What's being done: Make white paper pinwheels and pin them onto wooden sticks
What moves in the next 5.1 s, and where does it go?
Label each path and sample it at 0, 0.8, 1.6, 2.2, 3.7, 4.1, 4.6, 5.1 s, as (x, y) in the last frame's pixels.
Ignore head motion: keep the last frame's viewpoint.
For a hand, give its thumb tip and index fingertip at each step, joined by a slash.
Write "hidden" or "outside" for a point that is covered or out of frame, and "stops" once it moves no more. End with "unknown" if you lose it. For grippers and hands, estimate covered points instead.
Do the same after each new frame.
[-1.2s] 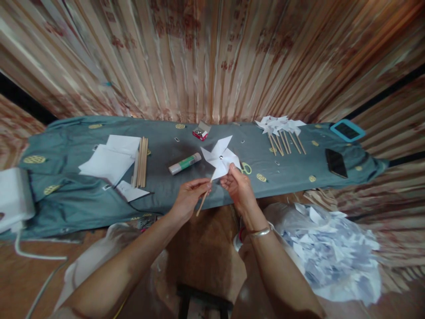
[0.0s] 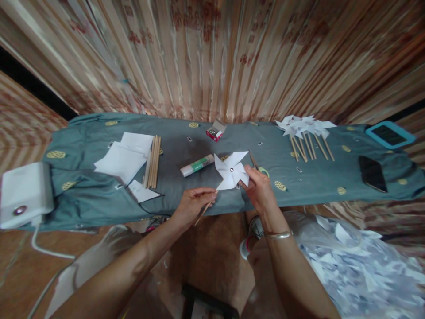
white paper pinwheel on a wooden stick: (231, 170) (231, 169) (233, 168) (235, 167) (238, 165) (235, 163) (245, 174) (247, 174)
left hand: (222, 195)/(218, 193) (223, 195)/(219, 192) (225, 194)/(221, 191) (228, 192)/(223, 189) (230, 191)/(225, 188) (229, 189)/(223, 186) (231, 196)/(228, 193) (232, 195)/(228, 192)
right hand: (245, 167)/(244, 170) (244, 167)/(243, 171) (246, 168)/(243, 171) (248, 168)/(245, 171) (248, 169)/(245, 172) (254, 166)/(247, 171) (257, 171)/(257, 172) (258, 170)/(256, 171)

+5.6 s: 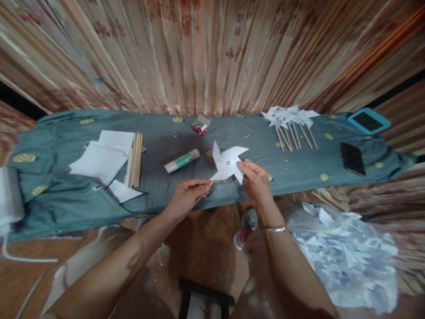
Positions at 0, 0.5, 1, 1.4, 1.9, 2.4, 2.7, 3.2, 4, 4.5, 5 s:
white paper pinwheel on a wooden stick: (228, 164) (227, 162) (226, 160) (225, 157) (224, 149) (237, 161) (236, 159) (228, 149) (224, 135) (260, 116) (270, 117)
left hand: (214, 186)/(212, 184) (217, 185)/(212, 184) (217, 185)/(213, 183) (219, 183)/(214, 181) (217, 176)/(211, 173) (227, 185)/(222, 183) (226, 185)/(221, 182) (222, 176)/(218, 175) (215, 168)/(213, 165) (218, 175)/(215, 171) (221, 176)/(219, 174)
right hand: (237, 163)/(237, 167) (233, 166)/(234, 169) (229, 167)/(233, 176) (228, 165)/(230, 176) (235, 161)/(230, 168) (250, 157)/(245, 164) (247, 159)/(244, 167) (234, 166)/(228, 174) (211, 186)/(212, 192) (270, 154)/(273, 157) (277, 139)/(280, 140)

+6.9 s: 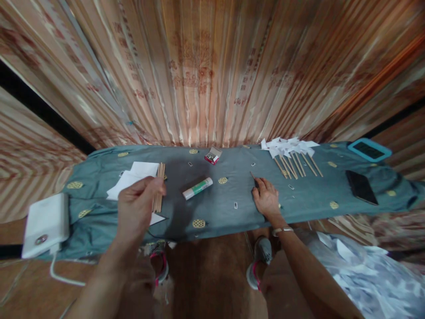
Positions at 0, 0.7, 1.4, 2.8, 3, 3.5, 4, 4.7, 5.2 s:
white paper square: (125, 182) (133, 183) (132, 186) (232, 198) stops
right hand: (256, 188)/(256, 179) (256, 188)/(256, 179) (256, 188)/(256, 179) (242, 209)/(239, 212) (241, 211)/(239, 212) (232, 212)/(233, 210) (244, 213)/(242, 211) (248, 205)/(239, 199) (247, 220)/(240, 203)

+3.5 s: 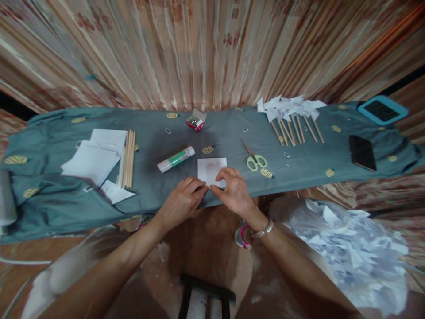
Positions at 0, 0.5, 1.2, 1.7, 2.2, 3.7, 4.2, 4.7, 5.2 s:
white paper square: (212, 171) (213, 173) (214, 174) (214, 172) (218, 181) (208, 175) (208, 176) (210, 175) (208, 178)
left hand: (204, 195)/(208, 190) (199, 197)/(203, 192) (203, 194)/(206, 187) (206, 188)/(209, 187) (206, 196)/(210, 195) (206, 199)/(213, 184) (207, 200)/(211, 182) (208, 202)/(211, 184) (195, 206)/(201, 198)
right hand: (214, 185)/(216, 183) (228, 186)/(226, 183) (232, 177)/(224, 170) (230, 193)/(224, 174) (232, 185)/(227, 184) (214, 171)/(213, 173) (213, 171)/(212, 173) (213, 178)/(216, 161) (229, 169)/(227, 163)

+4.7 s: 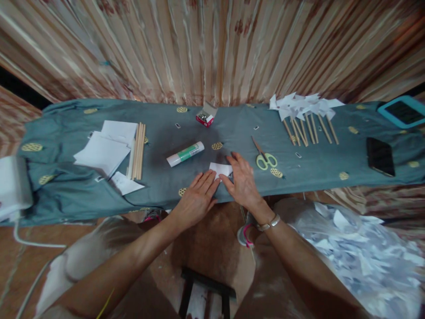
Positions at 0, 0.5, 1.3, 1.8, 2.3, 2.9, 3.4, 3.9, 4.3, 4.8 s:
white paper square: (219, 171) (217, 174) (220, 169) (220, 165) (221, 173) (216, 180) stops
left hand: (215, 198)/(220, 181) (203, 201)/(209, 193) (206, 191)/(210, 183) (217, 185)/(230, 175) (214, 187)/(216, 185) (207, 190)/(210, 188) (211, 197)/(222, 185) (214, 202)/(223, 186) stops
right hand: (222, 174)/(226, 157) (238, 166)/(236, 160) (233, 169)/(237, 170) (230, 184)/(225, 188) (236, 186)/(223, 176) (227, 182)/(226, 187) (225, 178)/(227, 182) stops

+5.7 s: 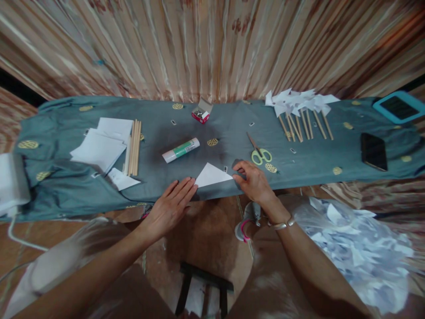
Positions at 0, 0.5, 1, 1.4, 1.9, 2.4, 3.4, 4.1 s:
white paper square: (212, 175) (211, 175) (209, 162) (203, 160) (207, 162) (208, 157) (190, 136) (197, 139)
green-handled scissors: (258, 151) (258, 151) (258, 151) (258, 151) (258, 151) (256, 150) (218, 179) (214, 180)
left hand: (187, 204)/(198, 188) (184, 205)/(194, 188) (192, 188)/(187, 163) (185, 155)/(203, 160) (203, 159)/(203, 161) (205, 154)/(203, 156) (189, 135)/(185, 135) (196, 140)/(192, 139)
right hand: (236, 176)/(234, 171) (225, 176)/(222, 171) (223, 170)/(224, 171) (219, 170)/(218, 171) (242, 161)/(238, 157) (255, 157)/(257, 154) (219, 189)/(210, 177) (214, 190)/(207, 182)

